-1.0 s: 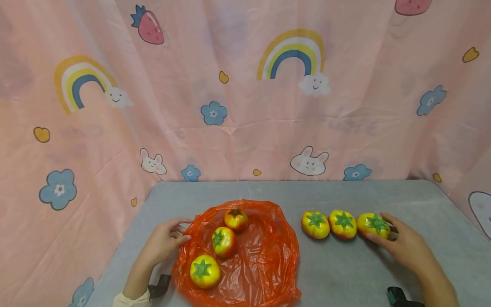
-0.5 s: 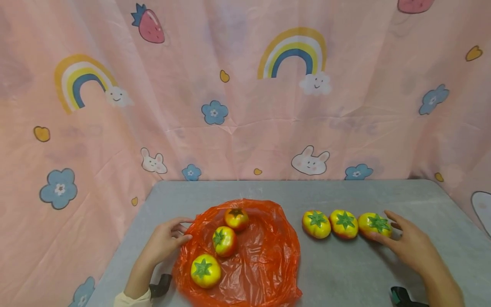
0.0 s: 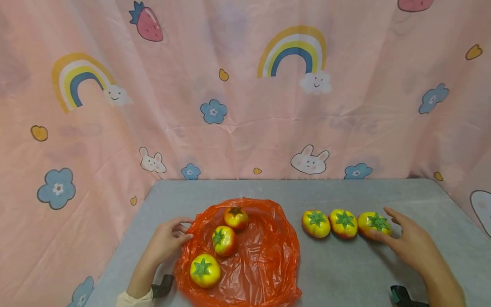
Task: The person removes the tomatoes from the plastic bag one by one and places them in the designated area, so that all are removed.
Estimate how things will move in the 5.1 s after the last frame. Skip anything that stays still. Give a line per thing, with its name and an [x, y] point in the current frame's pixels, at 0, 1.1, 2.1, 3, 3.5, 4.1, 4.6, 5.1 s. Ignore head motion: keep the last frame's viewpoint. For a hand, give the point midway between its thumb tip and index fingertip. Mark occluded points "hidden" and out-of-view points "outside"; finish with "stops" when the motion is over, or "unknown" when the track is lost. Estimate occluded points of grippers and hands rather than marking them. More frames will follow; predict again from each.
yellow-red tomato: [236, 219] [236, 219] [233, 223] [242, 236] [249, 240] [248, 244] stops
right hand: [383, 216] [255, 227] [240, 226] [244, 235] [257, 238] [254, 241] stops

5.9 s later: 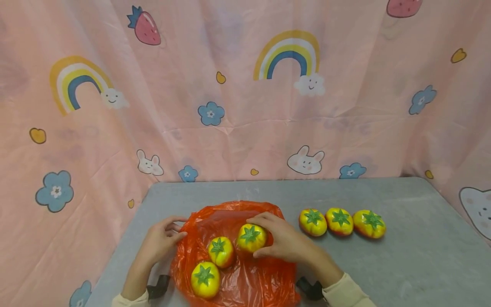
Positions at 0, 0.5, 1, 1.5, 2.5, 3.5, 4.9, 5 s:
yellow-red tomato: [252, 238] [261, 239] [273, 246] [284, 252] [303, 250] [312, 251] [317, 250] [317, 250]
right hand: [256, 237] [265, 238] [276, 244] [287, 249] [305, 248] [314, 251] [323, 249] [323, 250]

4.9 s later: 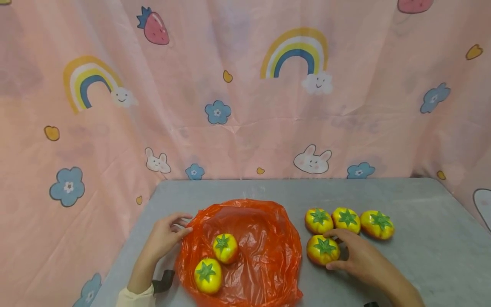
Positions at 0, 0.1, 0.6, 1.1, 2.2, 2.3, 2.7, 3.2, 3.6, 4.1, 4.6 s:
right hand: [329, 249] [329, 250] [327, 249] [332, 251] [331, 251] [330, 249] [308, 234] [260, 229] [240, 232] [231, 239] [228, 242]

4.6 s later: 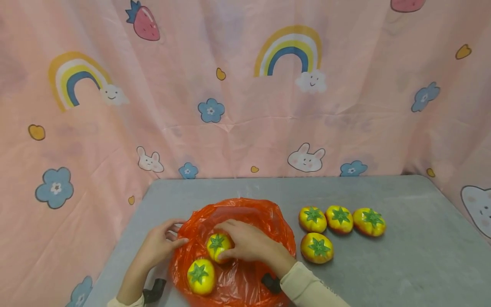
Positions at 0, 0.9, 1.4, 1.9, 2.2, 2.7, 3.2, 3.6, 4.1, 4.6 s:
yellow-red tomato: [219, 247] [219, 246] [222, 243] [222, 240] [229, 240] [247, 250] [273, 264] [285, 268] [292, 262] [297, 256]
right hand: [222, 242] [223, 245] [225, 242] [226, 239] [233, 238] [250, 249] [273, 262] [287, 266] [293, 261] [299, 254]

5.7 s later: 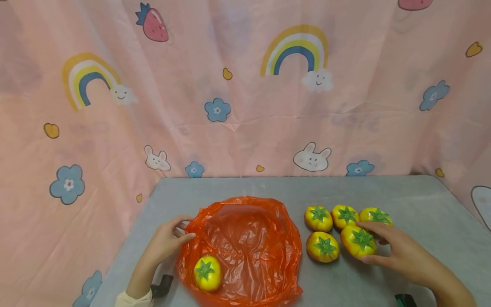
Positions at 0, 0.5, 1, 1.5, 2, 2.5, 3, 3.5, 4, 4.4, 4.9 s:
right hand: [361, 240] [363, 246] [366, 243] [367, 245] [367, 245] [369, 236] [312, 232] [255, 243] [224, 246] [216, 263] [212, 275]

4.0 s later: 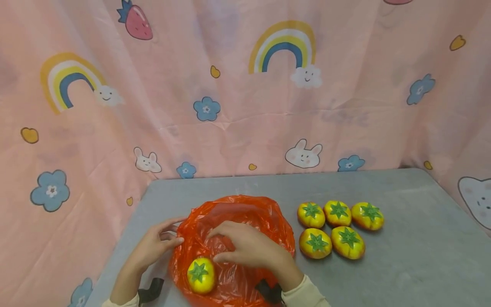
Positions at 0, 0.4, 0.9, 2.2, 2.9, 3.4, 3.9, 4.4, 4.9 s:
yellow-red tomato: [201, 275] [201, 275] [200, 278] [221, 241] [251, 233] [288, 238] [310, 236] [339, 227] [366, 231]
right hand: [217, 247] [209, 265] [205, 277] [224, 238] [257, 232] [292, 235] [313, 232] [342, 223] [371, 226]

